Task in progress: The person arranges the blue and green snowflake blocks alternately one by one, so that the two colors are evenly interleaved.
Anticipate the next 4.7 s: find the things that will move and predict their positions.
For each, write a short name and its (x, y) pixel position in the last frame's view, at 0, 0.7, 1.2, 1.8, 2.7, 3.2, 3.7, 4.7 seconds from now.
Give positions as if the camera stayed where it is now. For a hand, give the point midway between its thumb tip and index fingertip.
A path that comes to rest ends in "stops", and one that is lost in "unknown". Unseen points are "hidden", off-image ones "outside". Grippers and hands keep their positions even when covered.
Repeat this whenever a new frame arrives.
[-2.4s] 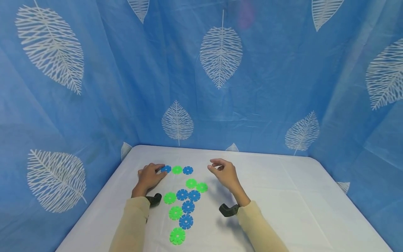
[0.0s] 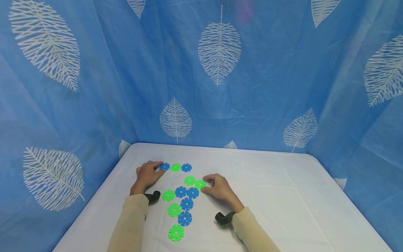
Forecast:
green snowflake block: (200, 184) (200, 184) (200, 184) (201, 184) (200, 184) (199, 183) (200, 182) (202, 169)
right hand: (203, 185) (202, 185) (202, 186) (202, 186) (202, 185) (203, 184) (205, 181) (206, 169)

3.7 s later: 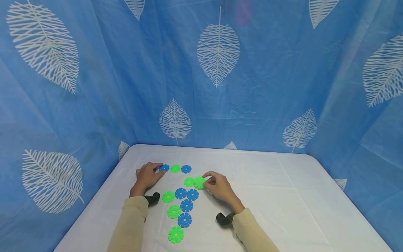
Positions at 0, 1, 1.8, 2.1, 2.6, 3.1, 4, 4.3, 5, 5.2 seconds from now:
green snowflake block: (200, 183) (201, 170) (198, 166) (197, 167) stops
right hand: (204, 182) (206, 170) (202, 166) (202, 167) (202, 168) (202, 169) stops

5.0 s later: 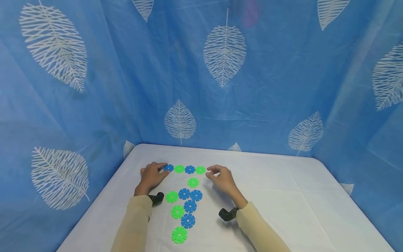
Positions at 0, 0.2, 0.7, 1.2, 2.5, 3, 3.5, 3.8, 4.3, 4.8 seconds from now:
right hand: (208, 173) (207, 173) (206, 175) (205, 182) (190, 219) (190, 224) stops

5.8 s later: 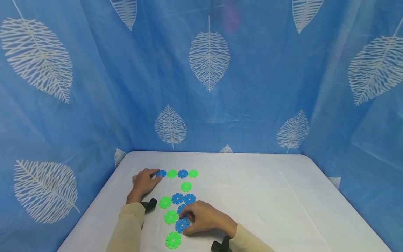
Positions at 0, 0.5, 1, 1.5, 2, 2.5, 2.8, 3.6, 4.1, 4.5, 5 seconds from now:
blue snowflake block: (183, 225) (184, 229) (186, 222) (192, 200) (198, 179) (199, 169) (199, 166) (204, 168) (204, 171) stops
right hand: (182, 228) (184, 230) (187, 225) (193, 202) (198, 181) (200, 171) (200, 167) (204, 171) (205, 173) stops

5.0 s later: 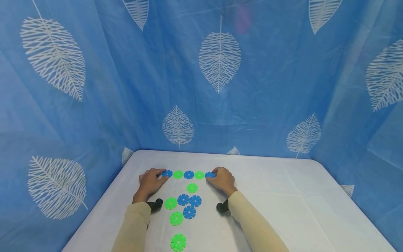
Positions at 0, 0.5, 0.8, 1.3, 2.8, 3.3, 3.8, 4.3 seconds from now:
right hand: (211, 177) (211, 177) (211, 177) (212, 175) (206, 173) (198, 179) (194, 185) (193, 189)

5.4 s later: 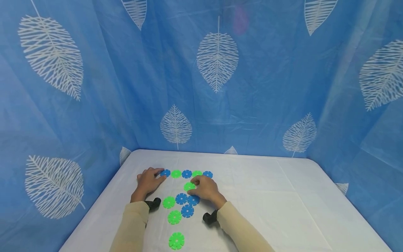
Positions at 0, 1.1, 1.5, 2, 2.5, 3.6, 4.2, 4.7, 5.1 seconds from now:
green snowflake block: (190, 187) (189, 186) (190, 185) (198, 176) (209, 170) (219, 174) stops
right hand: (190, 188) (189, 189) (191, 186) (200, 178) (209, 172) (221, 175) stops

